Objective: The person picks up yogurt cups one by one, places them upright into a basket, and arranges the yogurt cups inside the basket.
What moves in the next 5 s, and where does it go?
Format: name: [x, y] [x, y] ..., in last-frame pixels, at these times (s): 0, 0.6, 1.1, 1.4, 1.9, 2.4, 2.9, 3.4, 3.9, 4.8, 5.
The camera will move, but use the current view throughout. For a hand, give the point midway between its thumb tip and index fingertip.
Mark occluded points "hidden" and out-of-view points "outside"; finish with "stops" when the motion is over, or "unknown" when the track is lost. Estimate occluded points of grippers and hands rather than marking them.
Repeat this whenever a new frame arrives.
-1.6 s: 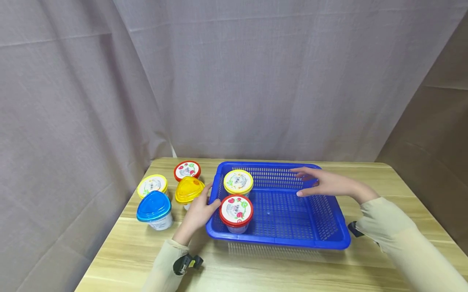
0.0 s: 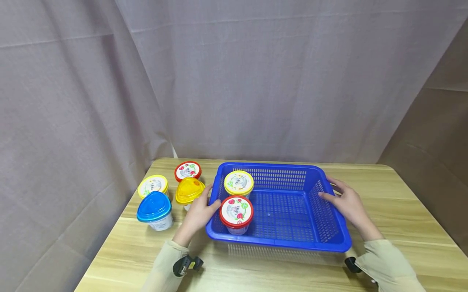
yogurt cup with blue triangular lid: [156, 211] [156, 211] [156, 211] [156, 211] [157, 210] [157, 213] [157, 213] [156, 212] [154, 206] [165, 170] [182, 165]
left hand: [224, 191] [225, 190] [219, 188] [189, 183] [160, 197] [164, 200] [164, 202] [163, 201] [158, 194] [169, 158] [186, 154]

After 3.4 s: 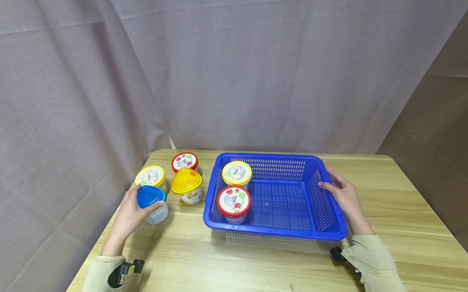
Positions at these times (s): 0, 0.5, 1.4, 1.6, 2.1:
yogurt cup with blue triangular lid: [153, 204] [149, 197] [159, 160] [176, 155] [211, 152]
left hand: [160, 193] [155, 185] [164, 149] [181, 145] [217, 140]

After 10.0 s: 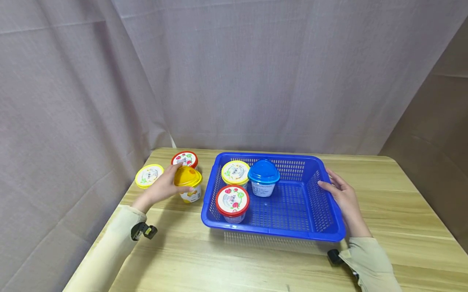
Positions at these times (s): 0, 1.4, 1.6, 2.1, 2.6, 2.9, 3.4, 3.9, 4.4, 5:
yogurt cup with yellow triangular lid: [189, 184] [189, 184] [189, 184] [186, 175] [190, 160] [202, 159] [220, 164] [234, 169] [250, 178] [262, 191]
left hand: [196, 175] [195, 176] [195, 176] [192, 168] [196, 153] [208, 154] [226, 158] [241, 164] [257, 172] [269, 183]

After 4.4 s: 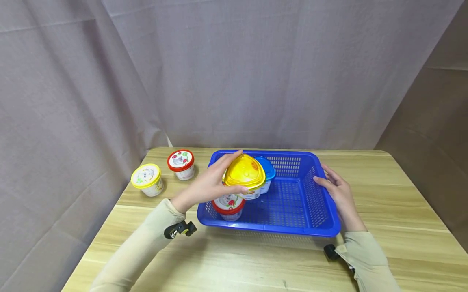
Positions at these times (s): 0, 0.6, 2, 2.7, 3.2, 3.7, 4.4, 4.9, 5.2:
yogurt cup with yellow triangular lid: [245, 176] [257, 188] [262, 204] stops
left hand: [253, 170] [264, 181] [273, 199] [268, 194] [267, 193] [253, 178] [214, 159] [181, 155] [164, 157]

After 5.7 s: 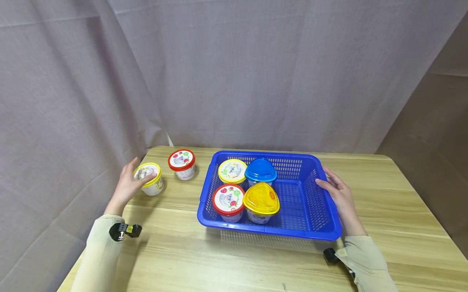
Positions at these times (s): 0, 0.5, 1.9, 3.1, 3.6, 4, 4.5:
round yogurt cup with yellow-rimmed lid: [150, 179] [150, 179] [150, 178] [147, 173] [143, 162] [158, 152] [184, 134]
left hand: [154, 165] [155, 170] [154, 174] [152, 169] [148, 158] [163, 148] [189, 129]

